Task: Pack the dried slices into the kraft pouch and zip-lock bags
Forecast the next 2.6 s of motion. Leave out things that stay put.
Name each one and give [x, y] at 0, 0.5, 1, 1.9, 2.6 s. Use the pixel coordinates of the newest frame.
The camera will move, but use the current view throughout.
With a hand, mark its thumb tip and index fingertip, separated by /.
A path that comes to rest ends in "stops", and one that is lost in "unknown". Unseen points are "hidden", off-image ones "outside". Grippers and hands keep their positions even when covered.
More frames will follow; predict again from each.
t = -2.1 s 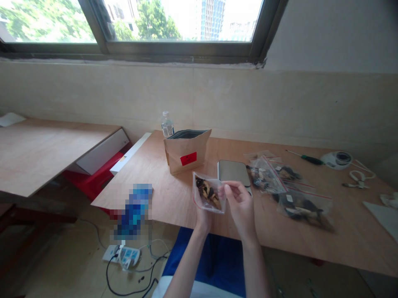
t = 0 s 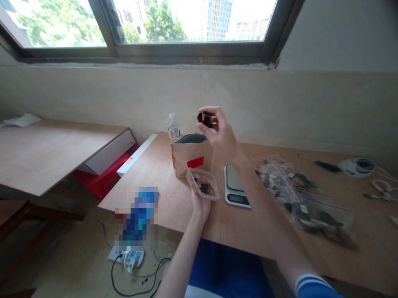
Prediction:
small clear zip-lock bag of dried slices: [203, 185] [203, 185] [203, 185] [204, 185] [200, 193]
kraft pouch with red label: [192, 156] [192, 156] [192, 156] [198, 161] [210, 165]
handful of dark dried slices: [205, 120] [195, 138] [198, 143] hidden hidden
left hand: [195, 181]/[200, 177] [194, 182]/[199, 177] [195, 183]/[200, 177] [195, 183]/[201, 178] [191, 196]/[199, 184]
right hand: [199, 126]/[198, 113] [188, 139]/[185, 137] [191, 147]/[182, 137] [209, 151]/[207, 153] [206, 203]/[194, 194]

